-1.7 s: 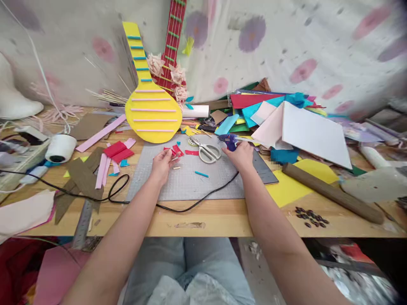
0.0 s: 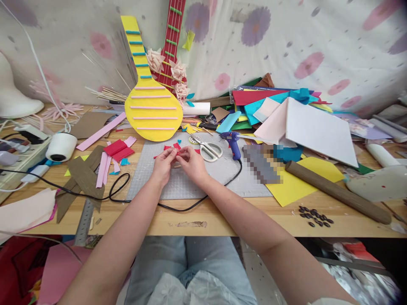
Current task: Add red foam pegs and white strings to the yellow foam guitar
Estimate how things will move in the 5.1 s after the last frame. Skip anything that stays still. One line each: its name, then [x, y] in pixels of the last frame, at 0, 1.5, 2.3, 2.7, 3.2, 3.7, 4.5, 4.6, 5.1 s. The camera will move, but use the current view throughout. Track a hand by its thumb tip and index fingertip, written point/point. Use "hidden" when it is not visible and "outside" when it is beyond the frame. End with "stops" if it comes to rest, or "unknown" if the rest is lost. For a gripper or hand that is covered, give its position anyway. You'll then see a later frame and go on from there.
white-handled scissors: [209, 149] [209, 149] [209, 149] [209, 149] [209, 149] [209, 149] [205, 148] [205, 147] [188, 161]
left hand: [178, 150]/[176, 151] [175, 148]/[171, 151] [177, 151]/[166, 149] [165, 149]/[155, 150] [175, 152]/[171, 150] [179, 152]/[175, 151] [174, 152]/[173, 152] stops
right hand: [176, 156]/[177, 153] [176, 151]/[178, 163] [176, 153]/[179, 163] [175, 155]/[180, 164] [181, 148]/[181, 162] [178, 156]/[183, 162] [207, 152]/[213, 149] [209, 152]/[213, 153] [183, 169]/[191, 161]

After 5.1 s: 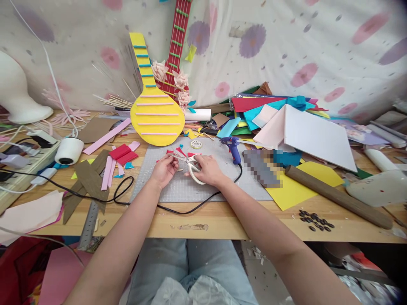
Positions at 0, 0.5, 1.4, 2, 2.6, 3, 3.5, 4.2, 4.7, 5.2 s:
white-handled scissors: [189, 164] [189, 163] [211, 150] [210, 152] [211, 151] [214, 151] [216, 154] stops
rolled red peg: [174, 158] [174, 158] [150, 157] [151, 157] [155, 158] [159, 162] [164, 160] [188, 162] [189, 160] [164, 158]
left hand: [175, 156]/[174, 154] [178, 155]/[175, 154] [157, 154]/[155, 152] [157, 153]/[157, 152] [158, 158]/[160, 156] [163, 164]/[166, 162] [167, 161]/[168, 160] [190, 167]/[189, 156] [186, 160]/[187, 160] [163, 157]/[162, 158]
right hand: [185, 172]/[192, 165] [184, 171]/[193, 168] [206, 153]/[213, 156] [205, 155]/[213, 156] [209, 155]/[215, 154] [213, 155]/[217, 151] [204, 155]/[203, 154] [192, 162]/[187, 159] [193, 158]/[194, 162] [199, 154]/[202, 162]

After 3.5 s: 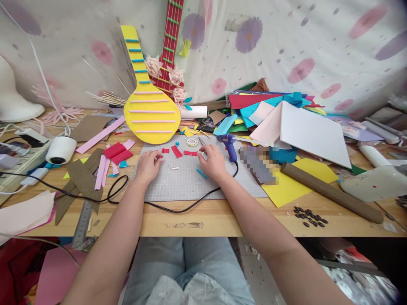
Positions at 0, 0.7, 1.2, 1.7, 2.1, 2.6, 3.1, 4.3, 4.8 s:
rolled red peg: [160, 158] [183, 161] [184, 159] [160, 157] stops
short wooden stick: [176, 169] [176, 169] [176, 169] [176, 169] [176, 169] [176, 169] [176, 169] [176, 159] [179, 157]
left hand: [162, 159]/[164, 159] [185, 166]/[185, 155] [181, 158]/[183, 158] [158, 156]/[157, 157] [151, 150]/[152, 147] [141, 144]/[144, 155] [160, 151]/[150, 145] [173, 152]/[172, 156] [176, 156]/[173, 154]
right hand: [199, 153]/[199, 152] [187, 161]/[183, 158] [188, 156]/[190, 160] [195, 152]/[198, 160] [198, 151]/[200, 160] [187, 153]/[189, 155] [173, 148]/[175, 150] [175, 158]/[178, 161] [177, 164]/[180, 152]

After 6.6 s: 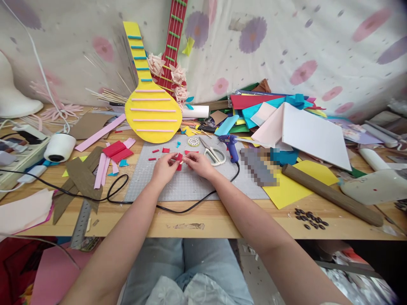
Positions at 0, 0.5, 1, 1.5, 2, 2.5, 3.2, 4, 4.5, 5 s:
blue hot glue gun: [231, 146] [231, 146] [231, 146] [231, 146] [232, 144] [223, 139] [201, 153] [201, 153] [203, 151] [234, 139]
short wooden stick: [181, 161] [182, 159] [182, 161] [167, 154] [171, 154] [170, 154] [173, 156] stops
left hand: [179, 161]/[178, 154] [185, 164]/[186, 162] [188, 165]/[186, 162] [170, 153]/[166, 152] [173, 153]/[171, 152] [173, 152]/[171, 153] [174, 154]/[174, 155] stops
right hand: [182, 158]/[184, 163] [181, 158]/[188, 164] [180, 157]/[184, 168] [199, 151]/[200, 155] [224, 149]/[234, 153] [215, 143]/[213, 146] [194, 160]/[199, 163] [193, 159]/[199, 161] [195, 157]/[201, 160] [226, 140]/[228, 145]

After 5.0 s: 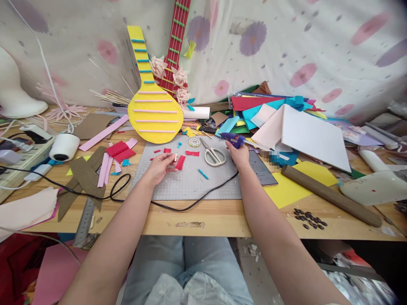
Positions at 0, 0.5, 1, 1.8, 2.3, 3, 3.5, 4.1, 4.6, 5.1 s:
wide red foam strip: [181, 162] [181, 162] [182, 161] [183, 160] [183, 155] [184, 157] [185, 156] [190, 154] [191, 156] [193, 155]
short wooden stick: [176, 157] [175, 155] [180, 157] [189, 156] [186, 159] hidden hidden hidden hidden [189, 159]
left hand: [178, 155]/[177, 157] [178, 152]/[176, 155] [180, 157]/[182, 157] [183, 165]/[179, 165] [186, 159]/[183, 159] [186, 159]/[184, 162] [189, 163]/[184, 161] [187, 164]/[179, 150] [188, 164]/[177, 147] [181, 155]/[179, 158]
right hand: [226, 140]/[228, 146] [217, 160]/[226, 156] [180, 164]/[183, 149] [186, 157]/[194, 150] [186, 165]/[186, 157] [187, 165]/[183, 159] [187, 164]/[182, 158] [184, 161]/[191, 147] [186, 158]/[192, 148] [189, 155]/[195, 149]

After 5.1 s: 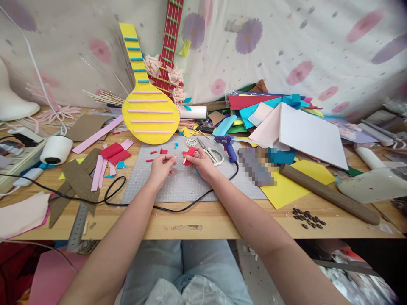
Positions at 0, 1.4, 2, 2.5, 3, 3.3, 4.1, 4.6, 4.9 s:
wide red foam strip: [189, 156] [188, 155] [187, 159] [185, 158] [185, 159] [185, 159] [179, 156] [185, 157] [184, 159]
left hand: [177, 157]/[175, 159] [188, 166]/[183, 165] [181, 159]/[180, 159] [187, 164]/[184, 160] [185, 163]/[182, 159] [184, 162]/[177, 160] [178, 157]/[179, 157] [179, 159]/[178, 157] [175, 157]/[176, 158]
right hand: [185, 156]/[191, 149] [181, 161]/[186, 153] [183, 160]/[188, 151] [182, 158]/[187, 151] [183, 161]/[189, 151] [183, 160]/[189, 151] [182, 160]/[185, 150] [182, 160]/[185, 156] [183, 159]/[186, 158]

